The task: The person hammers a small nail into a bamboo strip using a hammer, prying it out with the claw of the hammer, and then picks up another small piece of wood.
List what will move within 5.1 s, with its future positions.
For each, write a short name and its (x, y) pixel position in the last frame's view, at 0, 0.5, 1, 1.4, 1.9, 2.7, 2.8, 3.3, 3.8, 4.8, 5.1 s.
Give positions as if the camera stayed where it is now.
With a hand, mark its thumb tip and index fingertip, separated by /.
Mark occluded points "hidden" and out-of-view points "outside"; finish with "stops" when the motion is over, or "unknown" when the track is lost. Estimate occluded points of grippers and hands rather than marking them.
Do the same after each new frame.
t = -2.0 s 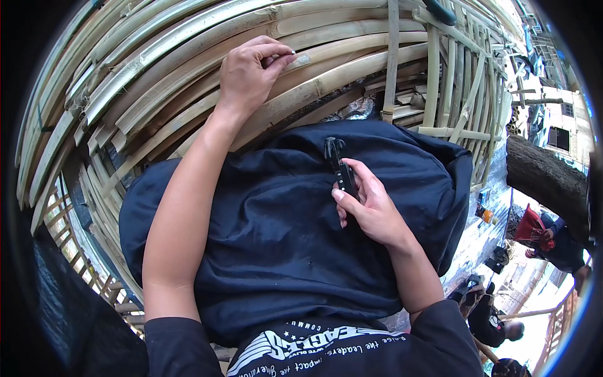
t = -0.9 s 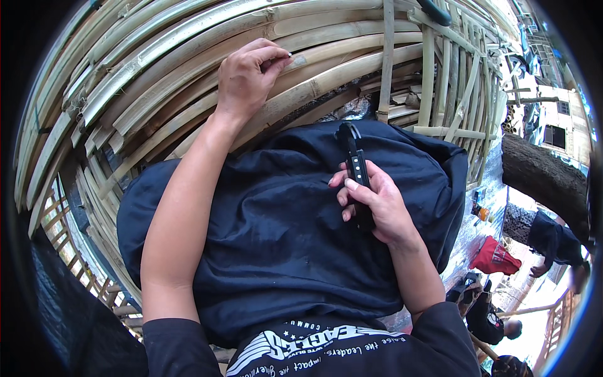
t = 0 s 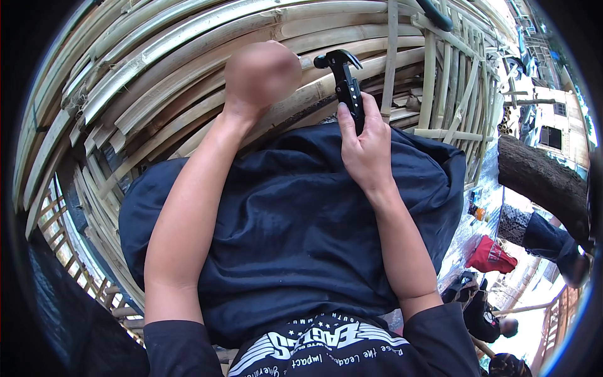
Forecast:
black multi-tool claw hammer: (347, 87) (338, 81) (331, 83) (342, 84) (344, 80) (339, 82) (326, 83) (327, 83) (340, 82) (337, 80) (321, 82)
right hand: (339, 105)/(345, 98) (324, 99)/(337, 83) (322, 102)/(334, 84) (325, 102)/(339, 84) (330, 101)/(345, 83) (326, 102)/(341, 86) (323, 102)/(336, 84) (320, 103)/(335, 84) (326, 99)/(341, 83) (323, 102)/(337, 83) (315, 103)/(328, 83)

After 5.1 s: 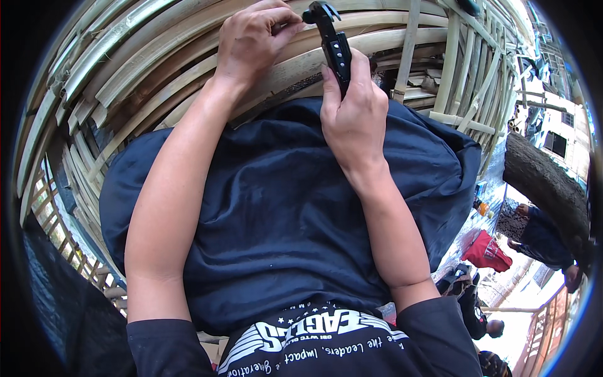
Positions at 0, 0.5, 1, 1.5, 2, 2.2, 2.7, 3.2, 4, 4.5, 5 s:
black multi-tool claw hammer: (335, 47) (336, 46) (357, 49) (351, 42) (411, 43) (418, 45) (367, 42) (347, 40) (373, 39) (349, 42) (354, 43)
left hand: (301, 24)/(296, 21) (307, 25)/(300, 20) (307, 20)/(301, 18) (303, 21)/(297, 18) (303, 15)/(297, 7) (302, 18)/(296, 6) (301, 20)/(299, 17) stops
right hand: (326, 70)/(342, 49) (326, 70)/(345, 46) (335, 71)/(357, 52) (333, 62)/(349, 47) (383, 58)/(392, 58) (392, 53)/(394, 62) (350, 62)/(365, 49) (331, 64)/(348, 46) (348, 56)/(367, 42) (334, 60)/(346, 47) (340, 63)/(356, 44)

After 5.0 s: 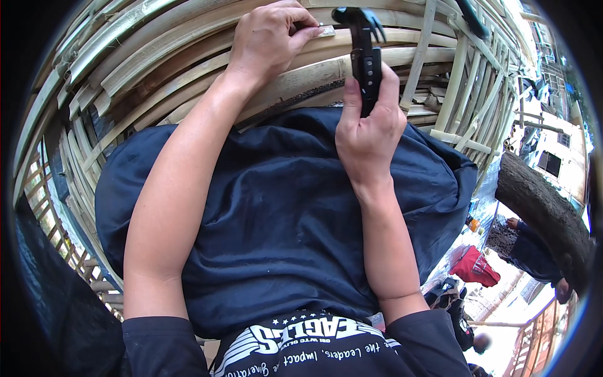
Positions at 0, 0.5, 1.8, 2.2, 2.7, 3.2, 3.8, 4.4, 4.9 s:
black multi-tool claw hammer: (366, 58) (389, 57) (380, 57) (374, 57) (373, 57) (360, 61) (361, 61) (354, 64) (354, 61)
right hand: (349, 76)/(367, 59) (368, 71)/(380, 64) (361, 71)/(364, 71) (355, 72)/(359, 71) (358, 72)/(359, 71) (348, 80)/(365, 65) stops

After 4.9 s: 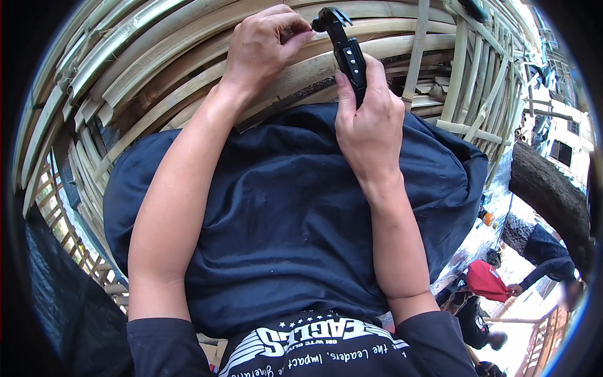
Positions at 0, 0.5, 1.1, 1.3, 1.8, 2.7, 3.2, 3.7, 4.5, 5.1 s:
black multi-tool claw hammer: (348, 53) (349, 53) (383, 52) (371, 56) (375, 59) (350, 54) (357, 50) (352, 48) (380, 56) (371, 55)
right hand: (341, 75)/(357, 55) (341, 74)/(360, 54) (342, 74)/(363, 52) (343, 74)/(361, 56) (342, 78)/(361, 55) (335, 75)/(353, 57) (341, 68)/(360, 54) (336, 70)/(351, 61) (353, 63)/(358, 78) (345, 67)/(348, 79)

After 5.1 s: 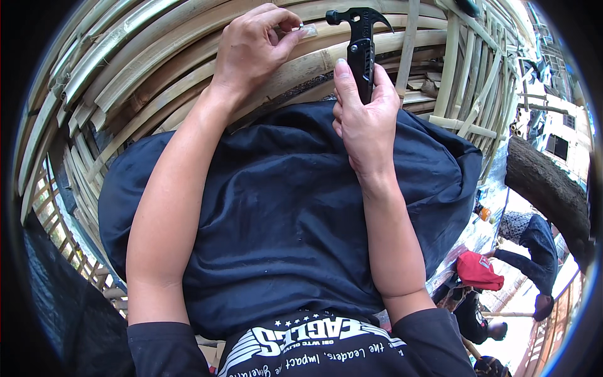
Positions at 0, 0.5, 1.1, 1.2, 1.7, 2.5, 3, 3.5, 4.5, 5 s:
black multi-tool claw hammer: (361, 52) (337, 48) (333, 52) (358, 51) (350, 56) (358, 47) (357, 48) (353, 53) (327, 51) (328, 54)
right hand: (334, 64)/(338, 77) (327, 69)/(336, 61) (325, 75)/(342, 57) (329, 72)/(348, 53) (330, 75)/(350, 53) (327, 72)/(348, 52) (327, 70)/(349, 50) (325, 73)/(347, 53) (324, 72)/(341, 54) (323, 78)/(341, 57)

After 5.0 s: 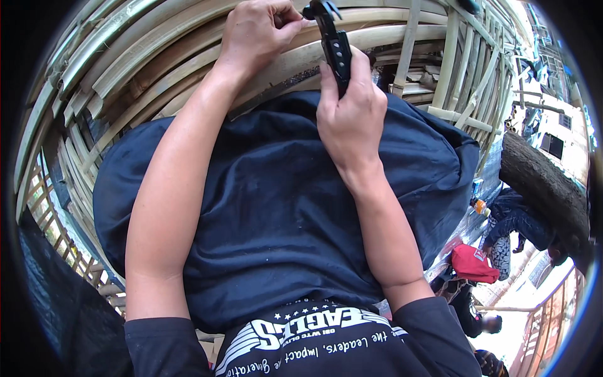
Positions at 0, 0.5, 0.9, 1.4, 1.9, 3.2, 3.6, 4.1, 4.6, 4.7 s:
black multi-tool claw hammer: (334, 42) (381, 44) (392, 40) (405, 42) (340, 42) (349, 58) (354, 44) (353, 11) (348, 5) (351, 4)
left hand: (301, 23)/(291, 22) (307, 19)/(295, 20) (307, 20)/(293, 21) (303, 19)/(293, 18) (295, 16)/(290, 15) (288, 18)/(297, 6) (293, 7)/(299, 3) (297, 4)/(301, 3) (293, 7)/(301, 7) (291, 9)/(299, 8)
right hand: (329, 65)/(347, 46) (342, 58)/(363, 40) (363, 55)/(382, 44) (381, 53)/(392, 48) (333, 59)/(341, 57) (354, 73)/(354, 52) (352, 44)/(359, 51) (339, 17)/(367, 22) (338, 13)/(365, 15) (338, 13)/(364, 15)

